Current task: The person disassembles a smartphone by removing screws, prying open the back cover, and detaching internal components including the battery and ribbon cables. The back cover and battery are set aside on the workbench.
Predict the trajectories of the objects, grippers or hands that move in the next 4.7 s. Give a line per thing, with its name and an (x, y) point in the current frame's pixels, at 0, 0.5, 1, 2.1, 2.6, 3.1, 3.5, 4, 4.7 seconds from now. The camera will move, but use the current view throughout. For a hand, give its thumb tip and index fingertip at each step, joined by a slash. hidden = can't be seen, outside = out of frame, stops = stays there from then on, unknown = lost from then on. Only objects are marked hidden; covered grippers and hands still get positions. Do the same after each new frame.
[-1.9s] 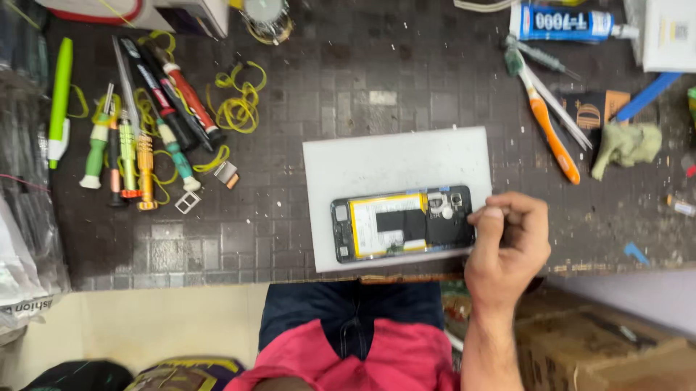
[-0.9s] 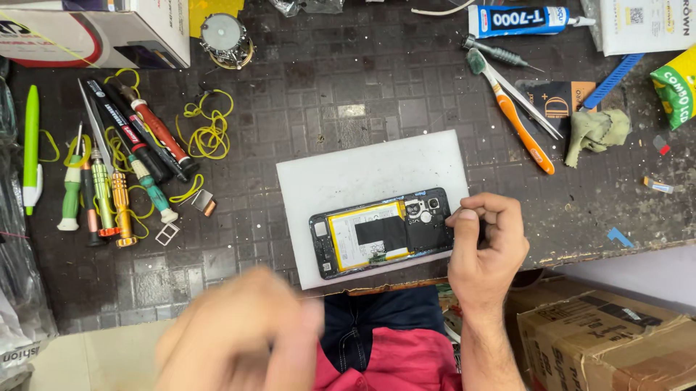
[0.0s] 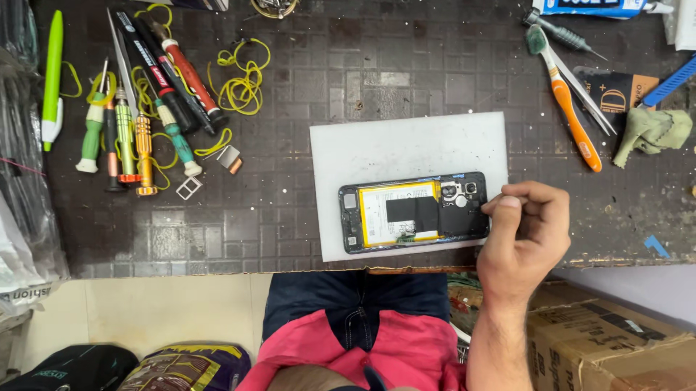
smartphone with exposed battery: (414, 213) (414, 213) (414, 213) (414, 213) (414, 213) (414, 213) (426, 218) (430, 218) (435, 220)
grey metal precision screwdriver: (564, 36) (564, 36) (564, 36) (564, 36) (576, 29) (514, 179) (429, 195) (417, 201) (406, 216)
left hand: (442, 328)/(427, 317) (452, 322)/(437, 303) (481, 357)/(467, 331) (376, 260)/(341, 179) (383, 272)/(383, 185) (388, 272)/(378, 170) (385, 269)/(375, 176) (389, 269)/(376, 176) (390, 267)/(381, 178)
right hand: (512, 198)/(511, 197) (510, 198)/(512, 192) (512, 187)/(514, 181) (567, 129)/(579, 113) (574, 46)/(589, 33) (485, 199)/(518, 180) (418, 211)/(452, 180) (407, 217)/(442, 186) (384, 226)/(425, 207)

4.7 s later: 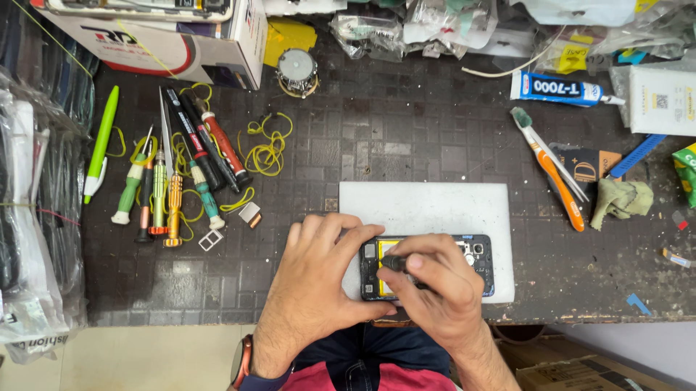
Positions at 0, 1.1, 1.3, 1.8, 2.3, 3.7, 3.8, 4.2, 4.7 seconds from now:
smartphone with exposed battery: (426, 267) (432, 283) (429, 271) (427, 264) stops
grey metal precision screwdriver: (399, 264) (418, 281) (412, 263) (401, 252) (397, 249) (401, 240) (401, 241) (401, 236) (432, 224)
left hand: (390, 312)/(379, 230) (395, 316)/(382, 238) (390, 311)/(376, 233) (389, 313)/(378, 229) (390, 310)/(378, 227) (388, 311)/(376, 227) (388, 311)/(377, 227) (388, 310)/(377, 226) (389, 279)/(374, 227)
right hand: (383, 273)/(416, 255) (388, 283)/(420, 266) (396, 285)/(425, 259) (391, 274)/(421, 245) (403, 265)/(423, 250) (409, 262)/(432, 242) (405, 261)/(429, 241) (417, 257)/(431, 238) (435, 248)/(484, 215)

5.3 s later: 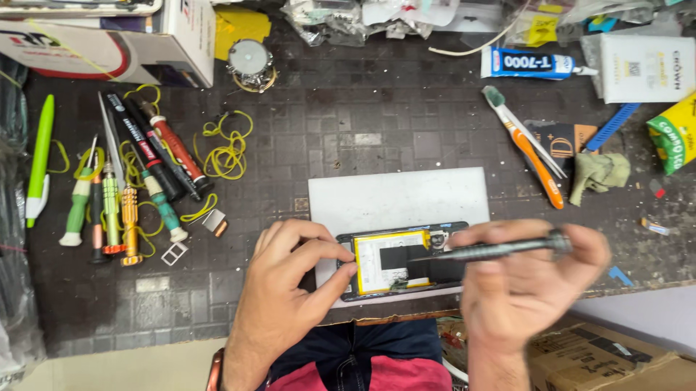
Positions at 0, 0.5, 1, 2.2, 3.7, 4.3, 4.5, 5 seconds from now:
smartphone with exposed battery: (403, 261) (403, 261) (403, 261) (403, 261) (413, 264) (379, 226) (382, 224) (406, 240)
grey metal precision screwdriver: (492, 251) (536, 210) (536, 213) (545, 211) (501, 213) (510, 193) (512, 187) (491, 183)
left hand: (351, 270)/(343, 258) (331, 247)/(327, 235) (348, 205)/(346, 191) (298, 118)/(307, 121) (402, 298)/(389, 239) (405, 273)/(342, 209) (403, 269)/(336, 206) (428, 285)/(366, 217)
right hand: (482, 250)/(557, 233) (537, 215)/(591, 195) (533, 213)/(588, 197) (542, 212)/(599, 194) (494, 218)/(507, 196) (513, 213)/(535, 198) (520, 219)/(539, 198) (492, 225)/(538, 214)

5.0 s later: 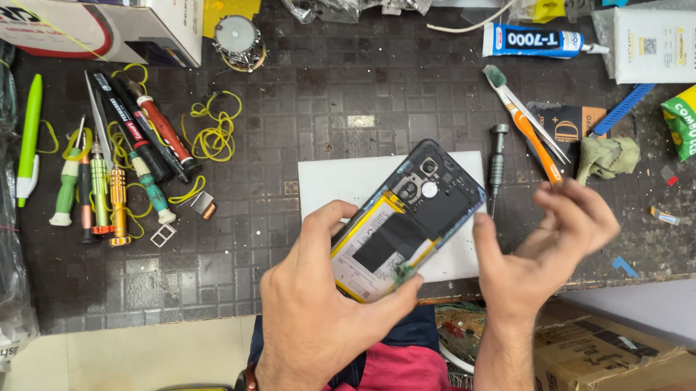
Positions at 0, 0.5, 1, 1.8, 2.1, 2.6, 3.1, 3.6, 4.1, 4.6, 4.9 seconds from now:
smartphone with exposed battery: (396, 230) (431, 292) (411, 275) (409, 251) stops
left hand: (414, 279)/(350, 207) (344, 242)/(404, 258) (277, 245)/(403, 219) (408, 195)/(400, 156) (399, 196)/(400, 159) (411, 201)/(401, 158) (416, 203)/(404, 159) (417, 203)/(405, 161) (411, 202)/(402, 162) (409, 200)/(399, 158) (404, 196)/(398, 157)
right hand: (489, 216)/(537, 205) (482, 250)/(529, 251) (460, 273)/(492, 266) (408, 303)/(435, 308) (430, 329)/(432, 307) (438, 318)/(438, 303) (445, 323)/(432, 283) (433, 305)/(433, 284) (424, 282)/(426, 257) (417, 230)/(426, 233) (403, 214)/(420, 230)

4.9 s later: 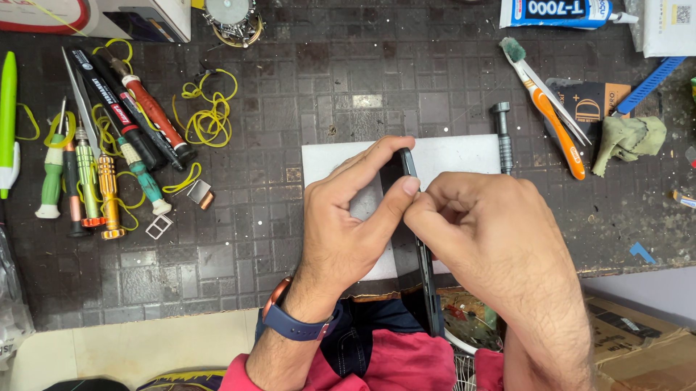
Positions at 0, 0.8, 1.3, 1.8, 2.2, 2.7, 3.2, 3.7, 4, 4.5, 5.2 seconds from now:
smartphone with exposed battery: (414, 243) (421, 237) (431, 239) (438, 204) (438, 220) (432, 254) (436, 258) (442, 274) (449, 259) (417, 205) (390, 232)
left hand: (415, 184)/(408, 140) (405, 182)/(404, 134) (392, 172)/(372, 116) (447, 261)/(395, 148) (441, 275)/(416, 164) (447, 315)/(436, 193) (442, 311)/(438, 206) (438, 309)/(429, 216) (442, 327)/(424, 199) (345, 188)/(297, 117) (388, 178)/(354, 119)
right hand: (413, 202)/(430, 219) (425, 178)/(424, 125) (440, 182)/(463, 133) (456, 231)/(544, 221) (469, 292)/(514, 257) (475, 305)/(498, 281) (491, 323)/(480, 288) (455, 330)/(492, 270) (467, 276)/(497, 259) (429, 265)/(469, 281) (438, 302)/(446, 286)

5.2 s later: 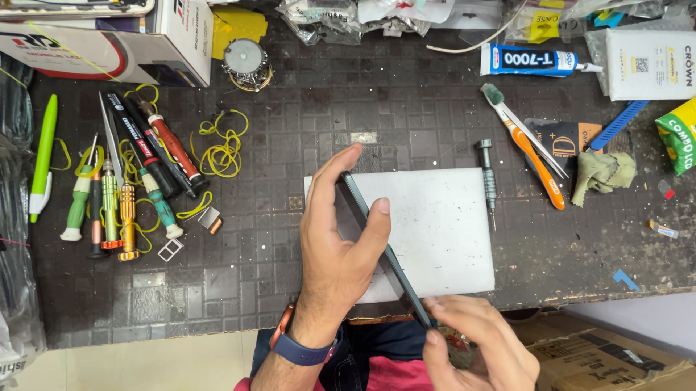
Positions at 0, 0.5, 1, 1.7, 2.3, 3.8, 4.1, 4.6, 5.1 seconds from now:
smartphone with exposed battery: (387, 252) (385, 250) (388, 251) (377, 259) (423, 249) (417, 250) (415, 250) stops
left hand: (384, 202)/(353, 152) (384, 205)/(356, 154) (386, 208)/(360, 158) (357, 199)/(344, 191) (370, 212)/(367, 216) (373, 213)/(370, 223) (374, 216)/(369, 223) (372, 215)/(368, 220) (365, 213)/(370, 217)
right hand: (435, 320)/(442, 304) (428, 318)/(437, 299) (440, 331)/(430, 298) (407, 315)/(413, 280) (494, 287)/(489, 260) (432, 265)/(437, 251) (427, 262)/(436, 252) (420, 257)/(432, 253) (415, 250)/(429, 249)

